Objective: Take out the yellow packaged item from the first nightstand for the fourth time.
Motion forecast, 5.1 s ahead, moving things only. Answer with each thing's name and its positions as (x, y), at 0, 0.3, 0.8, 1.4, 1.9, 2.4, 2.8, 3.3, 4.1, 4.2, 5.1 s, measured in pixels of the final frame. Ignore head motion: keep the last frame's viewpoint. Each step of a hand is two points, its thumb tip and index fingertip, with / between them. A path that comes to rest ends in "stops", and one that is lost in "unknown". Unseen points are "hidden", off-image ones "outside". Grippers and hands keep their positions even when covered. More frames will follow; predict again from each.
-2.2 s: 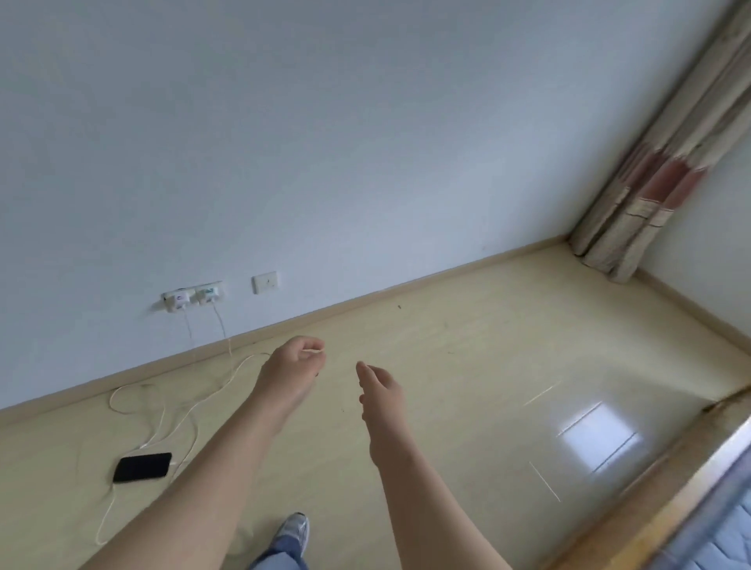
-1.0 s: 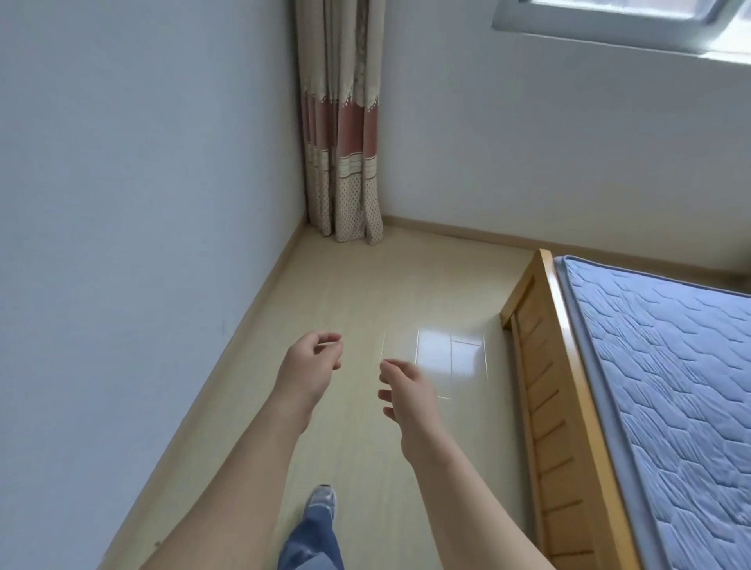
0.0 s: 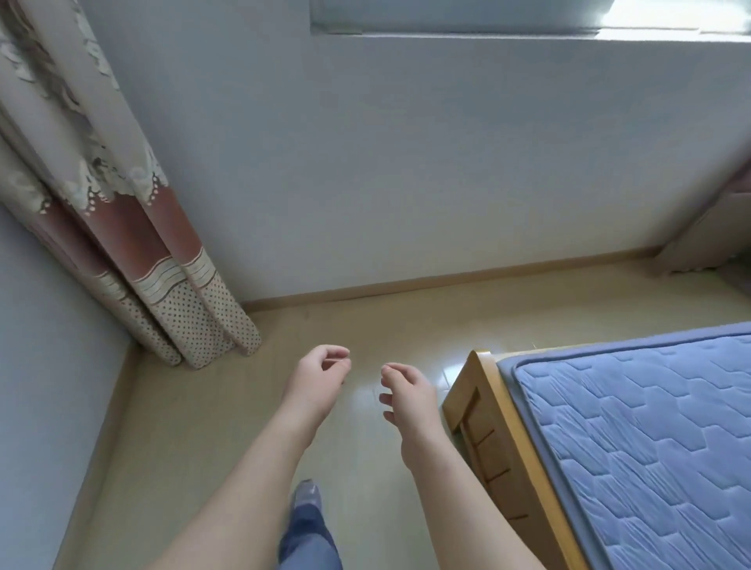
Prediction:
left hand: (344, 360)/(352, 357) (390, 226)/(396, 222) (510, 162)/(516, 160) (634, 134)/(639, 134) (737, 150)/(743, 148) outside outside outside outside outside outside
right hand: (381, 370)/(376, 369) (417, 239)/(413, 238) (528, 173)/(526, 171) (643, 148)/(642, 144) (744, 161)/(746, 156) outside outside outside outside outside outside

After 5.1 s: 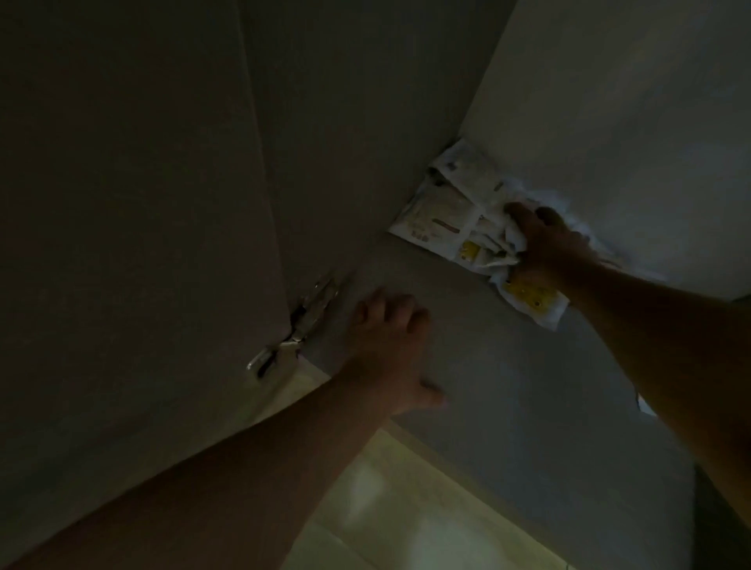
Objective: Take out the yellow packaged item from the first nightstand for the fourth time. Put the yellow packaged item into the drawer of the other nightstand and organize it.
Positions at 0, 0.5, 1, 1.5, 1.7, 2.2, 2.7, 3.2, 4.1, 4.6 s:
bunch of yellow packets: (499, 241) (469, 329) (473, 409) (476, 419) (472, 427) (484, 450) (492, 388) (632, 403) hidden hidden
single packet with white printed back: hidden (464, 338) (453, 436) (367, 524) (367, 524) (367, 524) (367, 524) (367, 524) hidden hidden
left hand: (447, 394)/(431, 303) (469, 365)/(464, 289) (462, 455)/(453, 375) (440, 448)/(463, 352) (385, 467)/(433, 380) (397, 476)/(437, 429) (438, 381)/(427, 372) (578, 407)/(576, 381) unknown
right hand: (491, 273)/(507, 203) (496, 408)/(482, 335) (486, 524)/(476, 439) (497, 527)/(524, 434) (501, 549)/(522, 452) (509, 547)/(524, 460) (570, 454)/(564, 446) outside unknown

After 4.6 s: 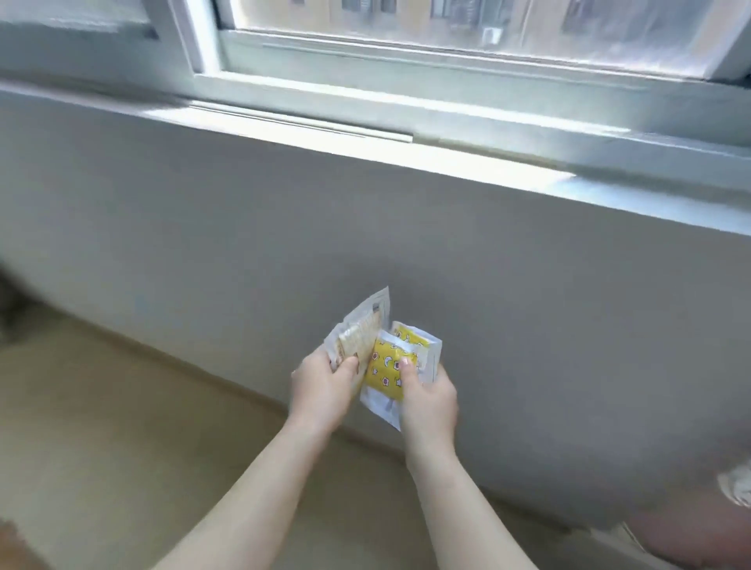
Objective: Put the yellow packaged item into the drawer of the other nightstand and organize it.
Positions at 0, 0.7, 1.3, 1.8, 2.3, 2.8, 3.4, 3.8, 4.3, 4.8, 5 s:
bunch of yellow packets: (383, 355) (26, 230) outside outside outside outside hidden hidden hidden hidden hidden
left hand: (360, 357)/(364, 370) (15, 241)/(24, 211) outside outside outside outside unknown
right hand: (412, 361)/(404, 359) (26, 251)/(2, 239) outside outside outside outside unknown

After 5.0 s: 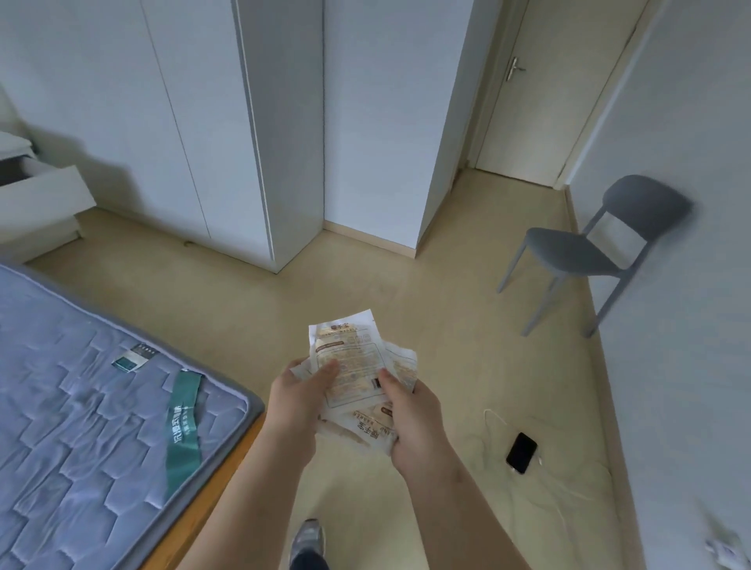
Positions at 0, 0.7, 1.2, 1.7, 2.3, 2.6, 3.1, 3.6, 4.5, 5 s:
bunch of yellow packets: (357, 377) (274, 176) (176, 147) (64, 112) (0, 97) outside outside outside outside outside
left hand: (337, 364)/(330, 364) (260, 169)/(257, 168) (160, 142)/(158, 144) (47, 103)/(42, 104) outside outside outside outside outside outside
right hand: (377, 376)/(371, 375) (282, 169)/(279, 168) (181, 141)/(178, 142) (69, 106)/(74, 104) (14, 96)/(8, 95) outside outside outside outside outside

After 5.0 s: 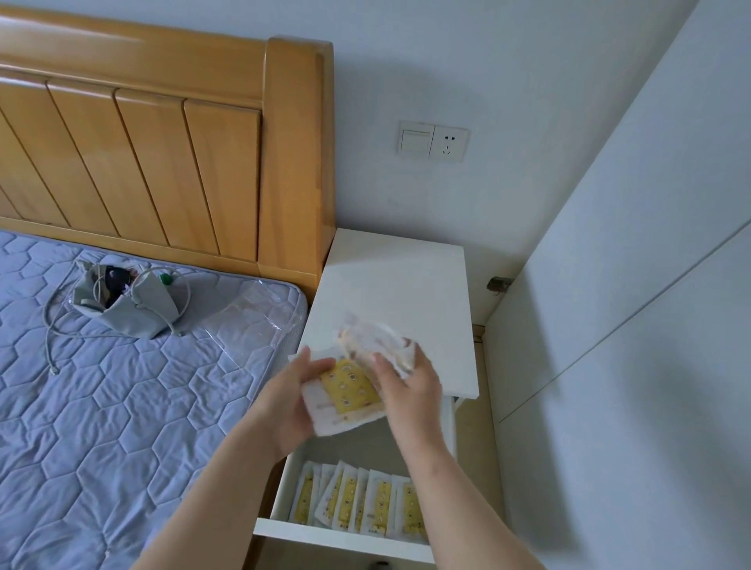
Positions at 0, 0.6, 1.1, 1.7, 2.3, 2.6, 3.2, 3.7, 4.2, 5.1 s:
bunch of yellow packets: (354, 382) (337, 393) (353, 422) (353, 433) (359, 420) (364, 421) (367, 421) (355, 430) (367, 422) (352, 436)
left hand: (317, 353)/(342, 364) (328, 383)/(334, 369) (342, 381)/(347, 382) (343, 420)/(338, 419) (331, 405)/(336, 401) (344, 406)/(338, 389) (344, 430)/(361, 398) (348, 430)/(355, 405) (349, 438)/(351, 406) (340, 450)/(351, 408)
right hand: (372, 345)/(376, 337) (366, 350)/(367, 336) (364, 404)/(373, 403) (374, 417)/(386, 416) (375, 410)/(379, 406) (382, 407)/(386, 407) (385, 414)/(386, 407) (365, 418)/(376, 421) (401, 409)/(396, 406) (358, 446)/(360, 413)

